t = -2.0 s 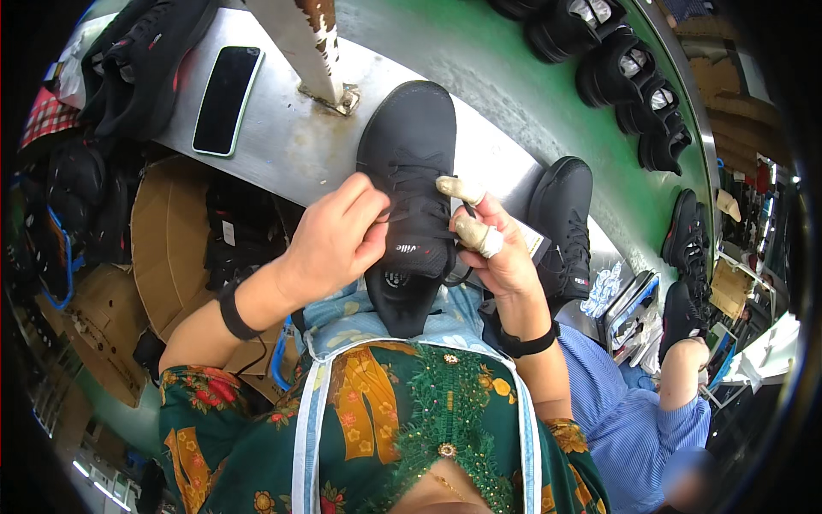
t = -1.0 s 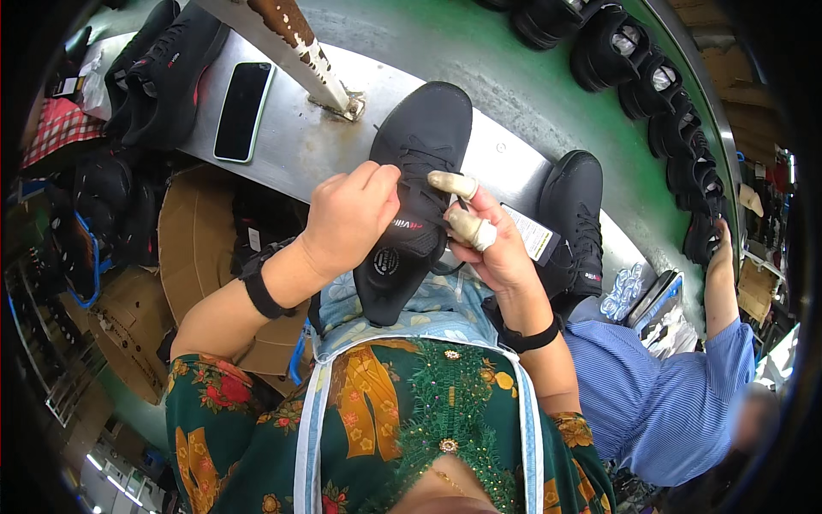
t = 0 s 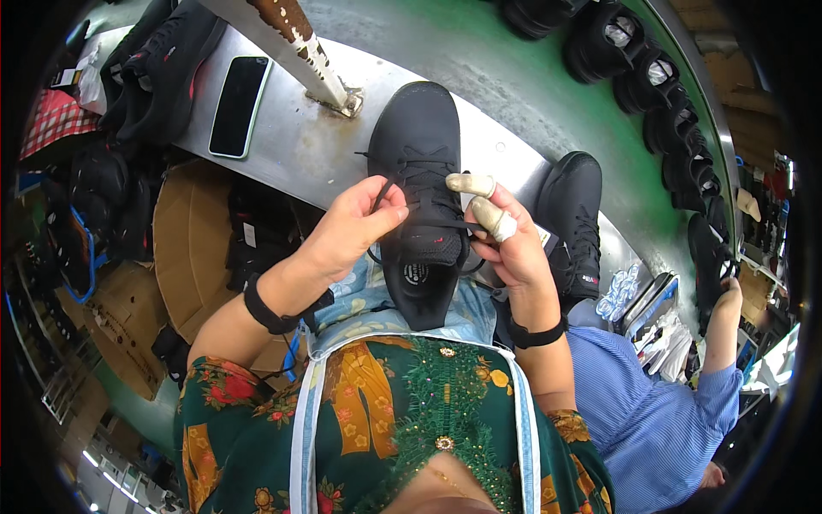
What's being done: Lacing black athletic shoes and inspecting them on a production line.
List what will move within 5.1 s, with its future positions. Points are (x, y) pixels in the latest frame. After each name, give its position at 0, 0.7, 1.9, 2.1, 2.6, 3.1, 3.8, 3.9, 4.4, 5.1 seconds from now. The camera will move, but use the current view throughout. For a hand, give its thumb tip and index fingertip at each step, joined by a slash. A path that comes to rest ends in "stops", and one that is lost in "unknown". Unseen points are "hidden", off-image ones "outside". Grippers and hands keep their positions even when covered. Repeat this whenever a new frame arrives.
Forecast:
black athletic shoe: (417, 203) (426, 203) (436, 213) (432, 211) (433, 208) (432, 206) (428, 205) (429, 205) (431, 209) (443, 223)
left hand: (406, 214)/(404, 209) (398, 179)/(406, 189) (399, 166)/(404, 186) (424, 218)/(419, 231) (434, 261)/(418, 254) (436, 251)/(424, 244) (423, 245)/(411, 241) (422, 245)/(408, 241) (380, 193)/(389, 228) (367, 293)/(358, 322)
right hand: (476, 206)/(457, 178) (490, 209)/(466, 180) (506, 222)/(510, 189) (473, 226)/(484, 182) (474, 227)/(473, 183) (473, 220)/(470, 171) (465, 216)/(464, 173) (465, 214)/(464, 171) (474, 197)/(477, 158) (513, 294)/(507, 272)

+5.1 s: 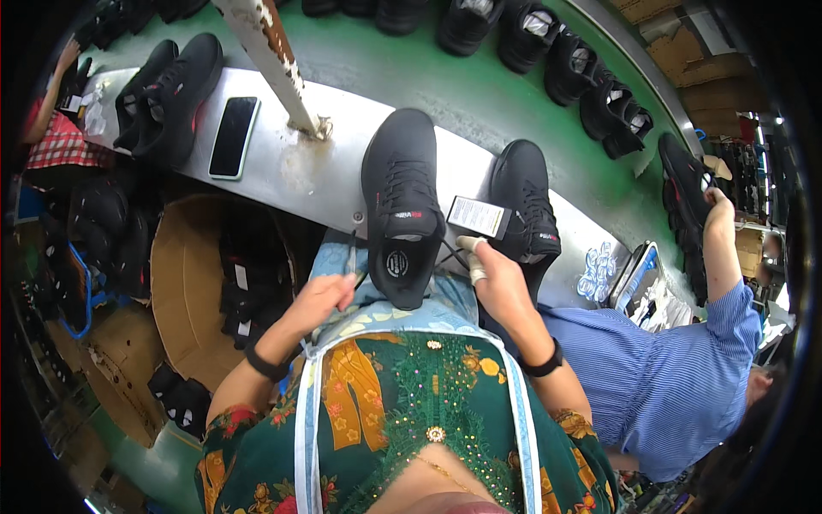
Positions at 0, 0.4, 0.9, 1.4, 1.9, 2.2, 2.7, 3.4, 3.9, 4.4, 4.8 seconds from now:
black athletic shoe: (402, 206) (458, 231) (423, 210) (444, 242) (450, 237) (435, 215) (448, 198) (447, 199) (440, 206) (408, 207) (398, 205)
left hand: (345, 274)/(339, 306) (450, 209)/(470, 206) (414, 140)/(436, 165) (399, 147)/(412, 165) (422, 190)/(442, 184) (409, 220)/(401, 219) (394, 238)/(407, 224) (415, 203)/(424, 204) (432, 231)/(449, 216) (435, 234)/(441, 226) (440, 231)/(448, 226)
right hand: (478, 262)/(468, 243) (495, 163)/(494, 113) (379, 255)/(370, 272) (455, 182)/(439, 182) (522, 102)/(484, 108) (457, 183)/(437, 187) (433, 226)/(436, 215) (419, 246)/(433, 236) (432, 286)/(436, 264) (447, 250)/(455, 235) (444, 237)/(451, 212)

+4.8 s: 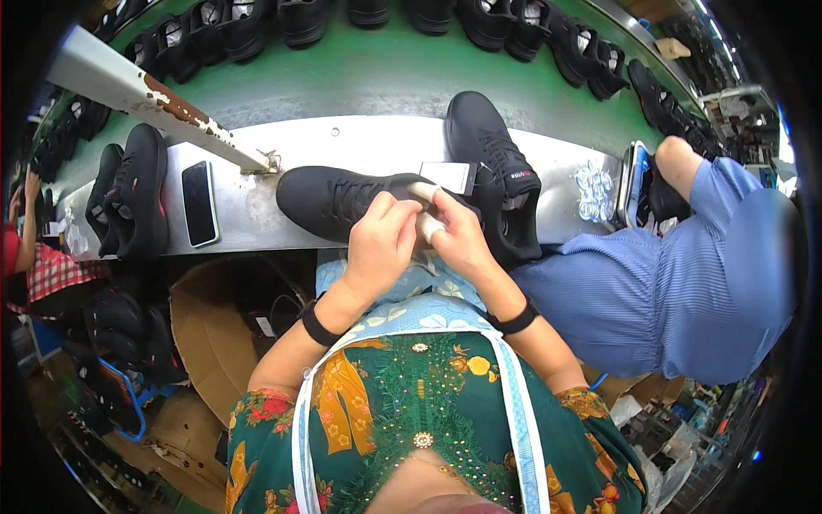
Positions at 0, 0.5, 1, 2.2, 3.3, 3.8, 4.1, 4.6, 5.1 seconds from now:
black athletic shoe: (362, 206) (368, 190) (361, 196) (372, 199) (387, 200) (385, 208) (386, 206) (391, 196) (321, 168)
black athletic shoe with hang tag: (495, 177) (495, 177) (495, 177) (495, 177) (495, 177) (495, 177) (495, 177) (494, 177) (394, 150)
left hand: (411, 214)/(417, 206) (367, 156)/(367, 141) (390, 184)/(381, 163) (387, 160)/(387, 159) (370, 239)/(369, 209) (403, 237)/(418, 222) (393, 245)/(402, 225) (393, 235)/(350, 193) (309, 198)/(282, 157)
right hand: (420, 218)/(418, 191) (431, 181)/(425, 162) (418, 206)/(400, 177) (420, 206)/(401, 185) (421, 189)/(430, 166) (353, 151)/(368, 106) (355, 140)/(371, 100) (516, 204)/(517, 163) (412, 192)/(419, 145)

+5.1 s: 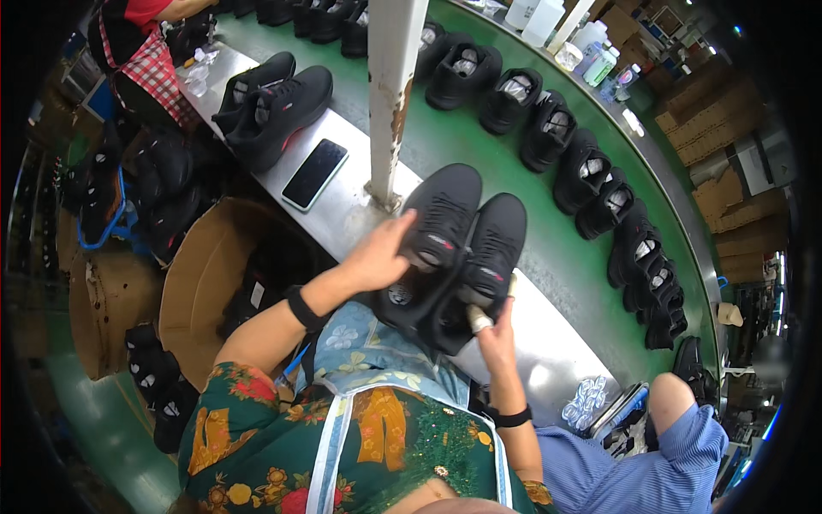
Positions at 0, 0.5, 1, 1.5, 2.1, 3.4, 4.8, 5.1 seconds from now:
black athletic shoe: (428, 242) (411, 233) (341, 250) (112, 169) (199, 59) (210, 72) hidden hidden
black athletic shoe with hang tag: (482, 272) (464, 266) (371, 317) (155, 155) (229, 80) (234, 89) hidden hidden
left hand: (402, 253)/(409, 209) (422, 301)/(401, 282) (323, 300)/(308, 288) (132, 182)/(125, 188) (204, 83)/(198, 81) (211, 98)/(202, 98) (189, 303)/(183, 296) (260, 342)/(262, 343)
right hand: (469, 311)/(499, 282) (449, 325)/(481, 288) (499, 289)/(493, 272) (399, 92)/(419, 62) (411, 81)/(459, 65) (429, 77)/(478, 75) (435, 54)/(433, 47) (471, 46)/(465, 43)

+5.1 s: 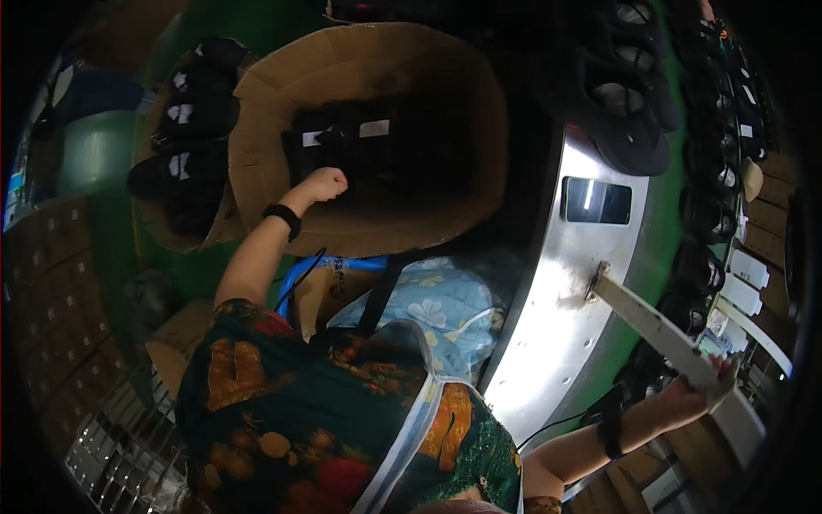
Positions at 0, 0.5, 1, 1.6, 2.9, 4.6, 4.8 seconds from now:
black athletic shoe: hidden (383, 110) (383, 110) (390, 113) (436, 122) (536, 413) (538, 409)
black athletic shoe with hang tag: hidden (342, 139) (342, 139) (349, 133) (362, 119) (557, 431) (572, 434)
left hand: (346, 186)/(344, 187) (395, 141)/(390, 143) (377, 117)/(366, 108) (387, 120)/(379, 115) (397, 144)/(390, 139) (518, 461)/(529, 442) (552, 480)/(557, 465)
right hand: (728, 380)/(731, 358) (729, 367)/(720, 363) (731, 345)/(722, 350) (734, 342)/(723, 352) (731, 398)/(723, 383) (470, 435)/(489, 436) (471, 412)/(491, 410)

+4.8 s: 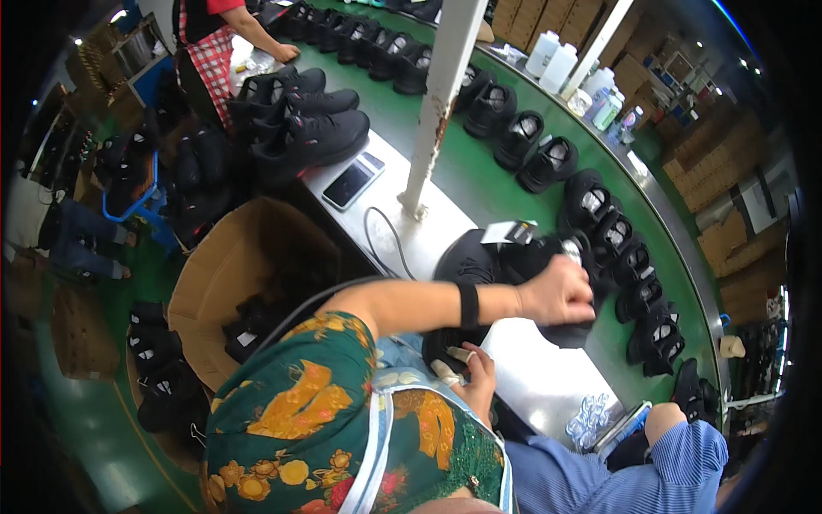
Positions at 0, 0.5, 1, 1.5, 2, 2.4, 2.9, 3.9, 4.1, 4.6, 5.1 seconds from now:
black athletic shoe: (462, 302) (458, 290) (450, 274) (439, 261) stops
black athletic shoe with hang tag: (555, 285) (508, 329) (510, 323) (519, 317) (519, 317) (522, 318) (518, 317) (521, 331) (525, 332) (527, 334) (533, 334)
left hand: (583, 323)/(566, 310) (458, 380)/(467, 369) (416, 273)/(419, 264) (475, 359)/(486, 349) (468, 379)/(477, 367) (455, 357)/(458, 335) (462, 340)/(474, 330) (469, 352)/(484, 336) (480, 355)/(489, 337) (483, 360)/(493, 338) (487, 357)/(496, 341)
right hand: (440, 367)/(455, 351) (512, 411)/(522, 392) (465, 384)/(466, 368) (479, 383)/(478, 353) (476, 394)/(472, 377) (519, 342)/(533, 314) (495, 346)/(501, 338) (501, 356)/(507, 346) (504, 355)/(511, 345) (506, 357)/(513, 347) (513, 356)/(521, 345)

